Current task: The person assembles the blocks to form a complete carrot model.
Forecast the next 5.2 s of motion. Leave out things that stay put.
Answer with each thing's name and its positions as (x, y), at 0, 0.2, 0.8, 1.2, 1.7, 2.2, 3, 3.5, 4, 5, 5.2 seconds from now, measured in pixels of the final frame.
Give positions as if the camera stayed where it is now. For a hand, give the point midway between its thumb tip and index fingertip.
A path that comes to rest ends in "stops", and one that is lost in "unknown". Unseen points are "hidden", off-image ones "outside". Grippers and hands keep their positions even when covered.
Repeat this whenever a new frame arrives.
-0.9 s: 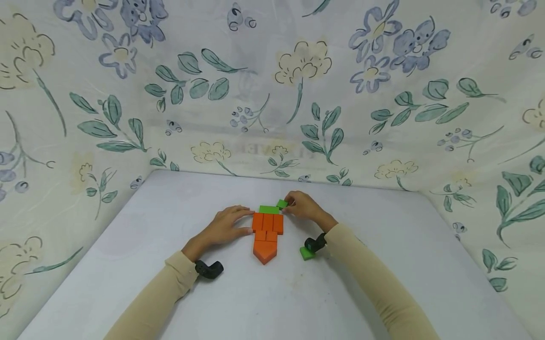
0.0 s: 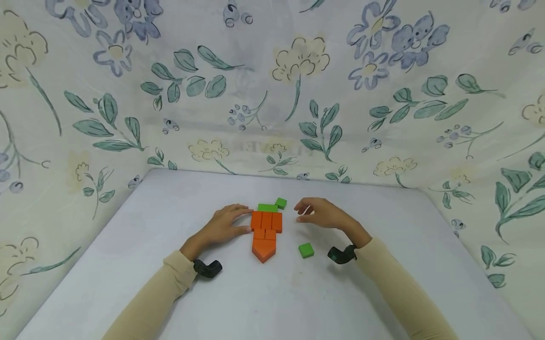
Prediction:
small green square block: (306, 250) (306, 250) (306, 250) (305, 250) (306, 251) (306, 251) (306, 240) (292, 201) (271, 192) (258, 198) (258, 199)
right hand: (291, 216) (296, 227) (305, 249) (304, 251) (307, 254) (304, 252) (305, 239) (289, 203) (267, 192) (254, 197) (254, 197)

